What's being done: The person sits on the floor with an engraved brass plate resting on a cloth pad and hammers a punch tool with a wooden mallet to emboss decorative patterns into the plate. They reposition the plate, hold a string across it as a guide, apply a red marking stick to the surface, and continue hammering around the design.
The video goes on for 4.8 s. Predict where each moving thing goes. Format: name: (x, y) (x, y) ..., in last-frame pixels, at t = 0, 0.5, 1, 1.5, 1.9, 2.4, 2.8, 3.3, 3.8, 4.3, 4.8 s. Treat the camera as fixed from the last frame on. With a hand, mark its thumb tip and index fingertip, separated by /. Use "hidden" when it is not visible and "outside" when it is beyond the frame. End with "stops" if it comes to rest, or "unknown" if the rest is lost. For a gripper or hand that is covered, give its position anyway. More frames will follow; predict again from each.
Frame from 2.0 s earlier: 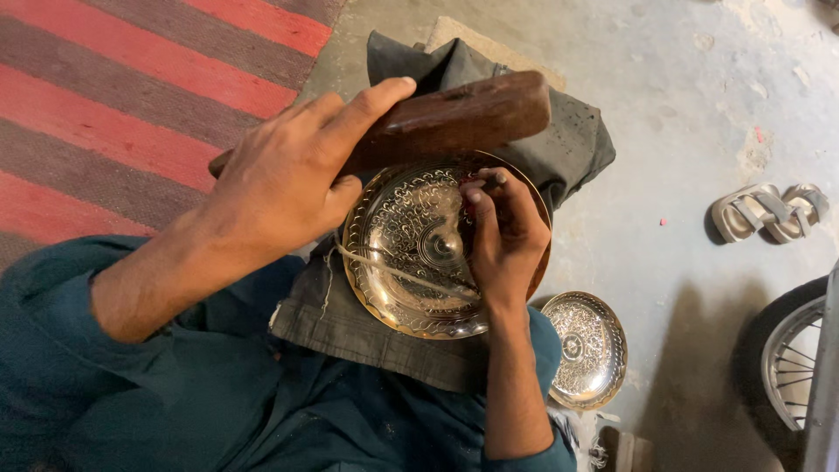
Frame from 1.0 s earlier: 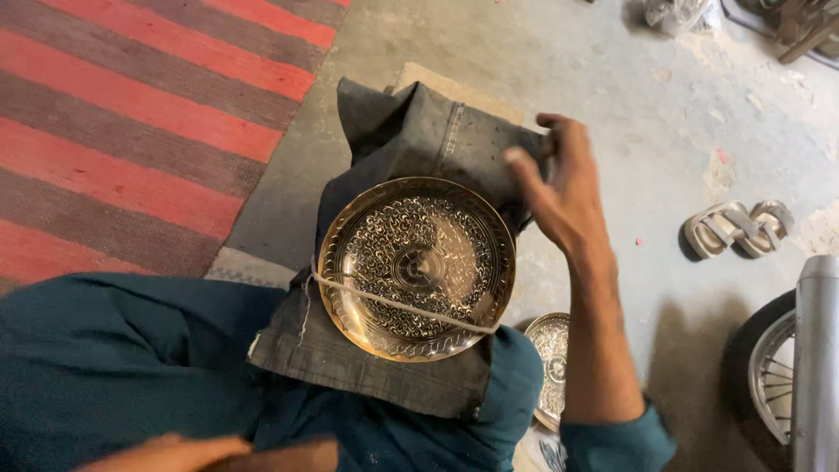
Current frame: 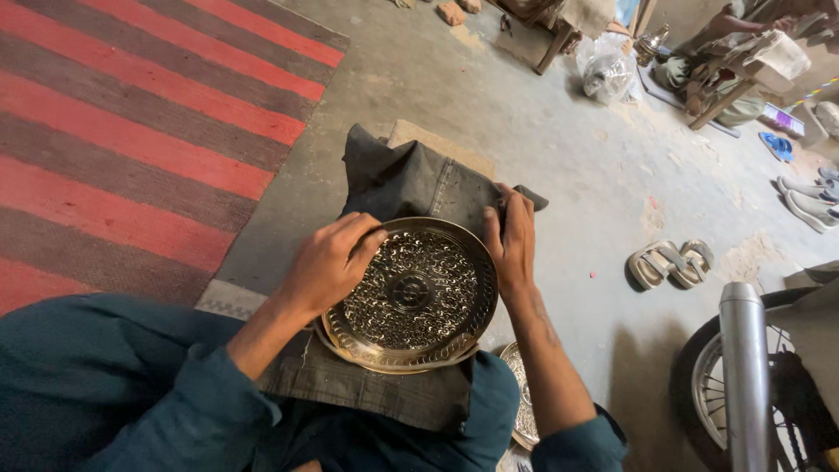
engraved brass plate: (409, 292) (406, 288) (407, 297) (402, 296) (400, 291) (405, 267) (400, 272) (395, 279) (402, 260) (398, 271) (397, 287)
pale string: (400, 366) (403, 356) (442, 337) (423, 283) (422, 264) (416, 253) (418, 253) (409, 275) (410, 259) (395, 282) (381, 333)
left hand: (382, 235)/(378, 232) (327, 329)/(334, 307) (385, 374)/(404, 325) (365, 261)/(364, 253) (370, 227)/(359, 221) (355, 212)/(350, 211) (374, 213)/(369, 212) (360, 219)/(360, 219) (358, 206)/(359, 204) (352, 221)/(354, 219) (345, 255)/(340, 242)
right hand: (483, 210)/(496, 187) (497, 316)/(484, 328) (511, 319)/(510, 333) (457, 276)/(450, 271) (437, 272)/(444, 263) (423, 247)/(425, 239) (433, 252)/(433, 239) (467, 287)/(463, 271) (434, 130)/(423, 112) (417, 138)/(416, 132) (488, 169)/(475, 176)

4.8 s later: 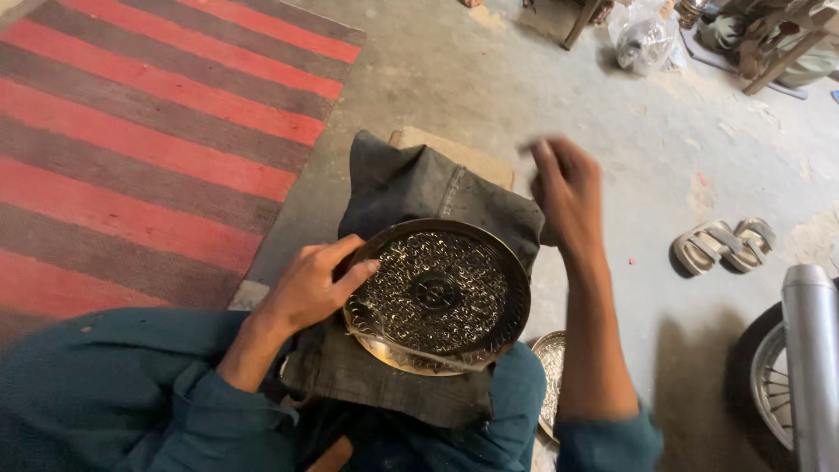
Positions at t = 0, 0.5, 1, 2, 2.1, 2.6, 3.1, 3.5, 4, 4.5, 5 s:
engraved brass plate: (435, 296) (425, 319) (425, 319) (425, 326) (428, 325) (443, 333) (445, 312) stops
wooden mallet: (330, 456) (330, 456) (330, 456) (330, 456) (330, 456) (330, 456) (330, 456) (343, 454) (209, 431) (346, 359) (364, 319)
metal punch tool: hidden hidden hidden (527, 336) (533, 337) (564, 346) (594, 355) (519, 302) (485, 267) (480, 260) (489, 274)
pale string: (419, 354) (432, 386) (435, 291) (429, 294) (432, 296) (448, 334) (427, 362) stops
left hand: (373, 264)/(367, 249) (360, 385)/(363, 362) (348, 265)/(340, 264) (350, 288)/(346, 266) (348, 289)/(348, 276) (372, 287)/(374, 278) (322, 345)/(320, 338) outside/(326, 448) outside/(193, 416) (353, 384)/(346, 308) (369, 295)/(400, 266)
right hand: (540, 152)/(524, 161) (505, 401)/(494, 391) (526, 315)/(522, 316) (511, 310)/(516, 310) (521, 310)/(520, 316) (551, 348)/(533, 369) (574, 342)/(576, 348) (513, 308)/(506, 295) (474, 280)/(477, 259) (471, 267)/(471, 252) (473, 268)/(477, 258)

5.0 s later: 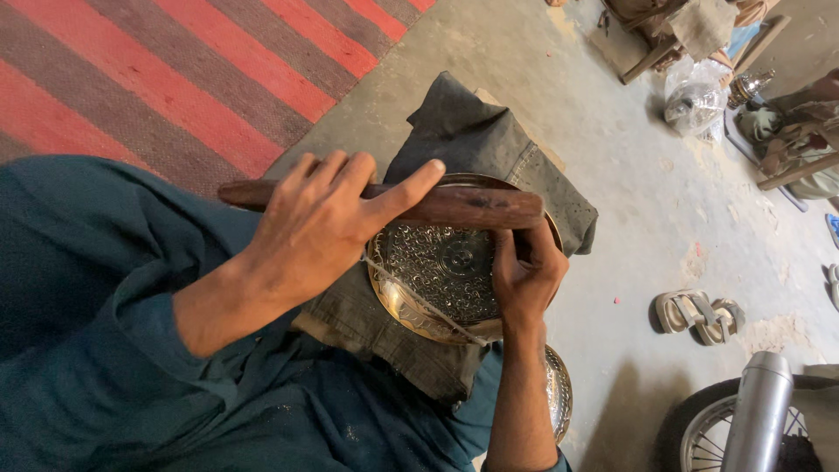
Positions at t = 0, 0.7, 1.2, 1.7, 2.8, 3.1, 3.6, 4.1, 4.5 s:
wooden mallet: (383, 202) (399, 194) (382, 185) (379, 184) (395, 160) (378, 160) (330, 177) (306, 337) (298, 342)
metal punch tool: (516, 233) (510, 227) (506, 227) (504, 230) (499, 212) (492, 221) (532, 226) (510, 350) (457, 358)
left hand: (379, 201)/(437, 169) (379, 188)/(440, 166) (391, 186)/(438, 158) (389, 183)/(435, 157) (374, 185)/(424, 125) (378, 170)/(420, 135) (323, 202)/(368, 148) (320, 320)/(313, 265) (490, 191)/(485, 179)
right hand: (500, 221)/(509, 211) (495, 220)/(504, 211) (492, 222)/(498, 214) (489, 222)/(493, 213) (490, 215)/(494, 199) (478, 214)/(483, 204) (522, 224)/(531, 212) (508, 356)/(511, 344) (441, 356)/(442, 342)

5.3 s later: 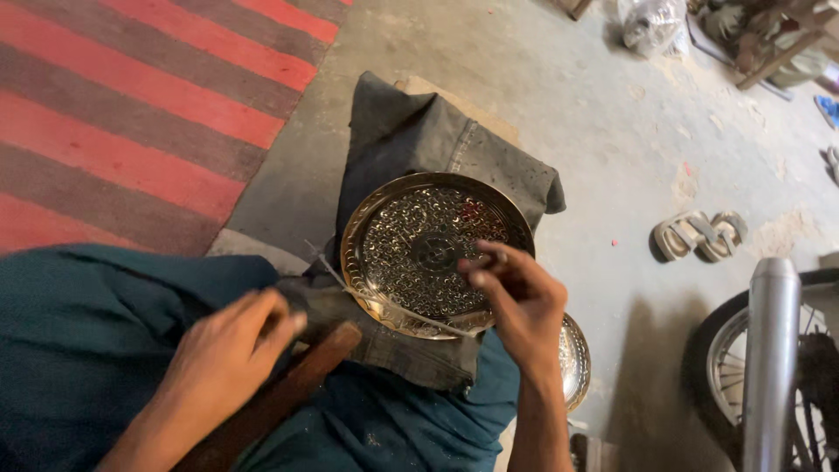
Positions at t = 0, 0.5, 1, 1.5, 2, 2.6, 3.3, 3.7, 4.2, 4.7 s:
wooden mallet: (273, 400) (289, 347) (325, 246) (347, 223) (324, 233) (333, 226) (333, 218) (330, 211) (356, 194) (330, 196)
metal punch tool: (488, 261) (463, 210) (469, 202) (468, 207) (469, 215) (471, 215) (468, 216) (467, 212) (461, 200) (465, 208)
left hand: (295, 325)/(274, 324) (302, 388)/(284, 325) (325, 266)/(338, 192) (342, 231)/(365, 172) (341, 222)/(380, 187) (346, 211)/(384, 184) (343, 204)/(382, 179) (345, 200)/(378, 173) (346, 204)/(366, 157) (341, 187)/(380, 162)
right hand: (478, 273)/(484, 245) (457, 217)/(457, 201) (460, 210)/(464, 192) (455, 210)/(461, 195) (453, 215)/(459, 204) (452, 213)/(457, 203) (451, 211)/(456, 204) (451, 211)/(452, 203) (452, 212)/(451, 201) (449, 205)/(453, 194)

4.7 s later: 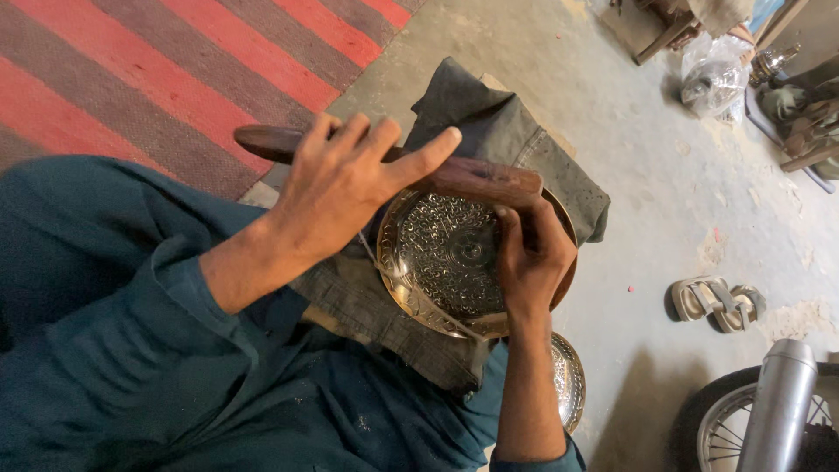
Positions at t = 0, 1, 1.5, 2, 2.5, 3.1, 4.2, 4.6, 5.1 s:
wooden mallet: (389, 163) (308, 340) (316, 334) (316, 334) (316, 334) (287, 350) (405, 172) (408, 163) (407, 170)
metal punch tool: (520, 214) (561, 336) (475, 348) (476, 349) (475, 346) (535, 207) (514, 212) (514, 224) (515, 235)
left hand: (398, 159)/(454, 138) (339, 304)/(329, 258) (495, 165)/(500, 157) (398, 226)/(378, 212) (410, 192)/(405, 183) (288, 385)/(279, 330) (371, 205)/(417, 140) (399, 162)/(457, 137) (410, 166)/(466, 151)
right hand: (504, 207)/(512, 195) (560, 336)/(565, 325) (463, 351)/(462, 338) (469, 347)/(468, 336) (468, 355)/(468, 340) (519, 214)/(526, 198) (501, 213)/(518, 199) (499, 216)/(512, 206) (501, 219)/(514, 212)

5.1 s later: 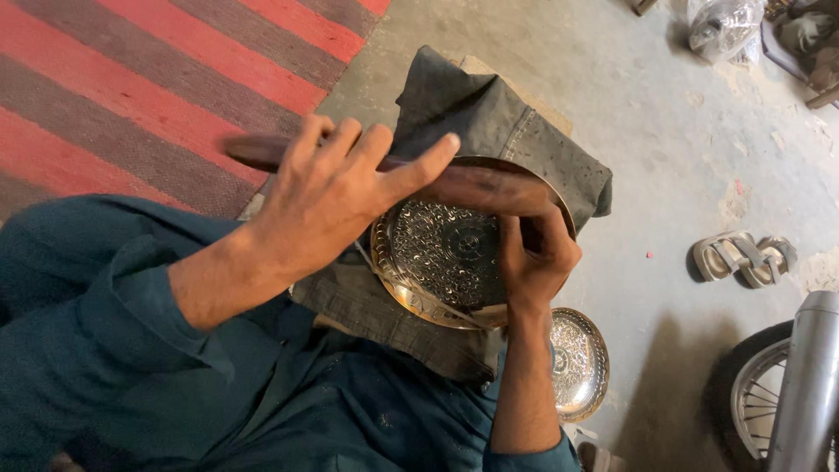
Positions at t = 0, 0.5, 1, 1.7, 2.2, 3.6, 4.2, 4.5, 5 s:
wooden mallet: (389, 174) (405, 174) (383, 173) (415, 166) (388, 158) (322, 335) (336, 361) (336, 361) (317, 363)
metal punch tool: (524, 223) (525, 223) (523, 220) (518, 209) (519, 218) (641, 301) (567, 352) (584, 355) (523, 201)
left hand: (397, 164)/(455, 142) (397, 161)/(452, 141) (394, 163)/(448, 139) (401, 162)/(445, 135) (393, 161)/(445, 133) (308, 377)/(306, 300) (490, 167)/(497, 151) (401, 190)/(398, 182) (316, 387)/(307, 336)
right hand: (507, 207)/(521, 198) (504, 207)/(517, 198) (506, 208)/(514, 200) (504, 207)/(511, 203) (504, 207)/(511, 200) (625, 290)/(640, 288) (558, 353)/(569, 340) (568, 343)/(579, 335) (509, 204)/(517, 187)

